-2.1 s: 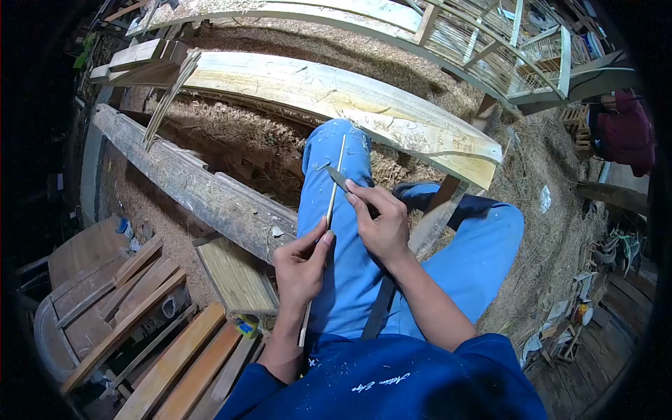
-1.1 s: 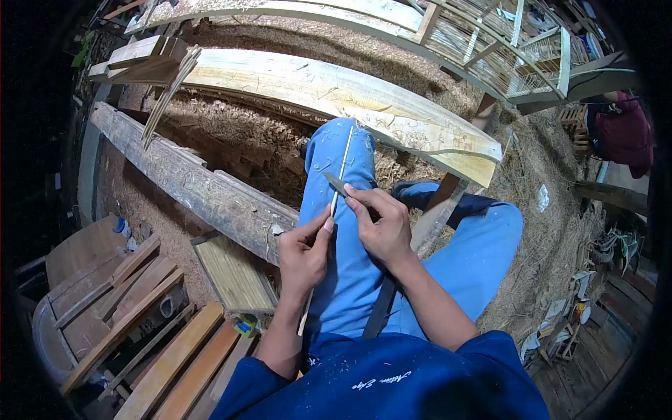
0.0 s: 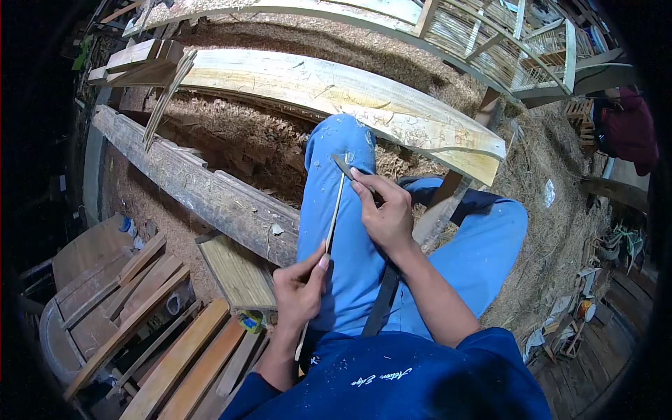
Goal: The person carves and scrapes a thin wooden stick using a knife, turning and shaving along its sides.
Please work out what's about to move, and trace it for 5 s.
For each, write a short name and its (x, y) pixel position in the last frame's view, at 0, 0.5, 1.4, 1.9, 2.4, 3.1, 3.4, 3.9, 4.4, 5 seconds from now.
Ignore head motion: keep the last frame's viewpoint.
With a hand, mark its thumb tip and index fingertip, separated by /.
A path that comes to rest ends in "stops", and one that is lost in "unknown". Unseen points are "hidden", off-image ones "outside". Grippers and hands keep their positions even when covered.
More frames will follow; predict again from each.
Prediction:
thin wooden stick: (324, 258) (328, 214) (326, 213) (325, 229) (328, 231) (333, 240) stops
carving knife: (353, 176) (343, 197) (350, 203) (340, 191) (344, 193) (354, 155) (347, 206) (349, 179) (358, 152) (352, 165)
left hand: (325, 259)/(323, 244) (327, 210)/(327, 194) (326, 209)/(324, 193) (323, 230)/(321, 214) (326, 233)/(325, 218) (332, 243)/(330, 227) stops
right hand: (358, 185)/(356, 173) (349, 208)/(346, 194) (355, 212)/(352, 199) (348, 202)/(344, 190) (353, 205)/(351, 191) (359, 166)/(359, 154) (356, 217)/(353, 205) (358, 187)/(355, 175) (366, 163)/(366, 152) (359, 174)/(356, 163)

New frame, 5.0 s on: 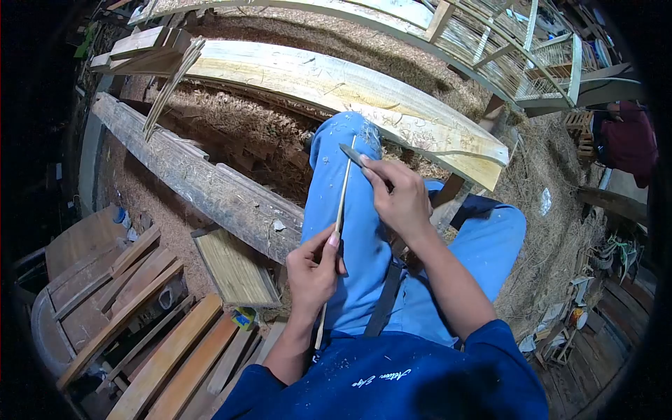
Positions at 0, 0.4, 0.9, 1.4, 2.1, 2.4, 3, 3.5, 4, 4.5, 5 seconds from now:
carving knife: (362, 163) (349, 211) (346, 205) (357, 175) (358, 158) (361, 164) (368, 156) (373, 163) (357, 201) (346, 219) (373, 157)
right hand: (368, 172)/(366, 161) (361, 222)/(354, 205) (358, 214)/(354, 199) (365, 185)/(360, 172) (365, 168)/(362, 158) (367, 173)/(366, 163) (372, 165)/(370, 154) (377, 174)/(374, 161) (367, 210)/(360, 196) (362, 226)/(351, 211) (381, 167)/(378, 154)

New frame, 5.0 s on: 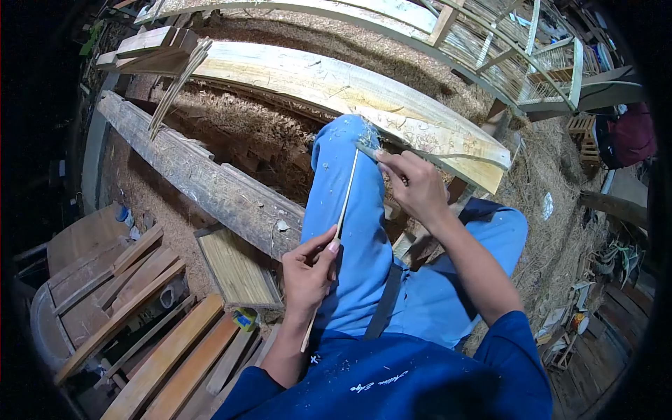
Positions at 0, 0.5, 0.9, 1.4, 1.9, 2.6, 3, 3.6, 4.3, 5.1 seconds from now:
carving knife: (377, 159) (369, 175) (356, 198) (358, 182) (366, 171) (358, 177) (346, 200) (362, 163) (369, 152) (384, 194)
right hand: (385, 169)/(382, 156) (375, 186)/(369, 169) (368, 209)/(359, 195) (369, 199)/(362, 189) (372, 181)/(367, 165) (369, 193)/(354, 175) (362, 204)/(349, 184) (372, 177)/(363, 160) (375, 166)/(369, 151) (384, 209)/(377, 190)

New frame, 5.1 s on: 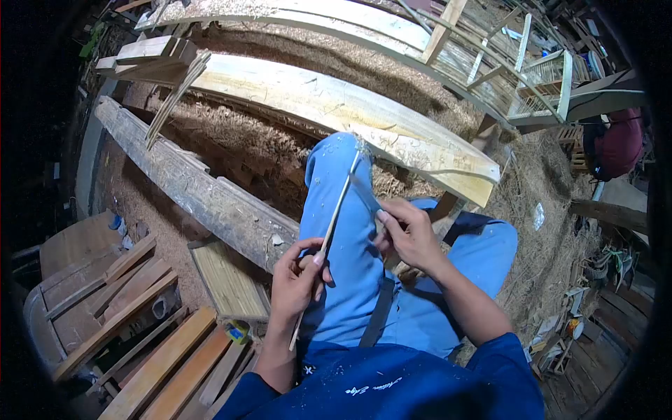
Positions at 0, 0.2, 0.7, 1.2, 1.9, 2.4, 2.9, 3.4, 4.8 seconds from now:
thin wooden stick: (324, 248) (328, 246) (330, 237) (330, 236) (330, 236) (330, 235) (330, 235) (330, 236) (324, 243)
carving knife: (377, 210) (391, 219) (366, 216) (369, 215) (376, 203) (355, 230) (377, 189) (344, 234) (352, 226)
right hand: (377, 224)/(369, 206) (379, 229)/(375, 196) (379, 233)/(364, 200) (381, 230)/(365, 203) (378, 223)/(364, 198) (373, 242)/(354, 218) (386, 219)/(369, 189) (367, 252)/(343, 230) (373, 243)/(349, 220)

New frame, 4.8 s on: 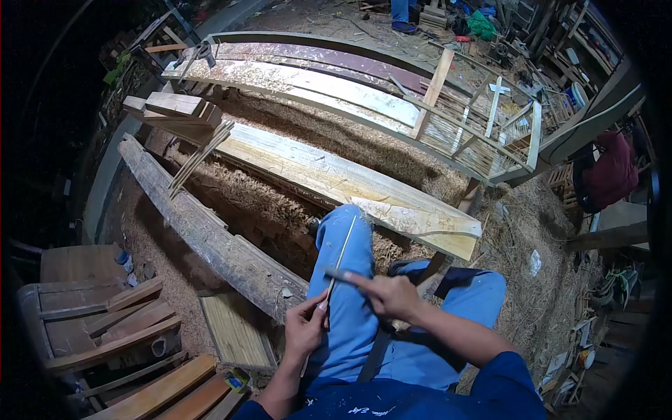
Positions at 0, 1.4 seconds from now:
carving knife: (352, 279) (347, 292)
right hand: (369, 294)/(349, 274) (365, 312)/(343, 294)

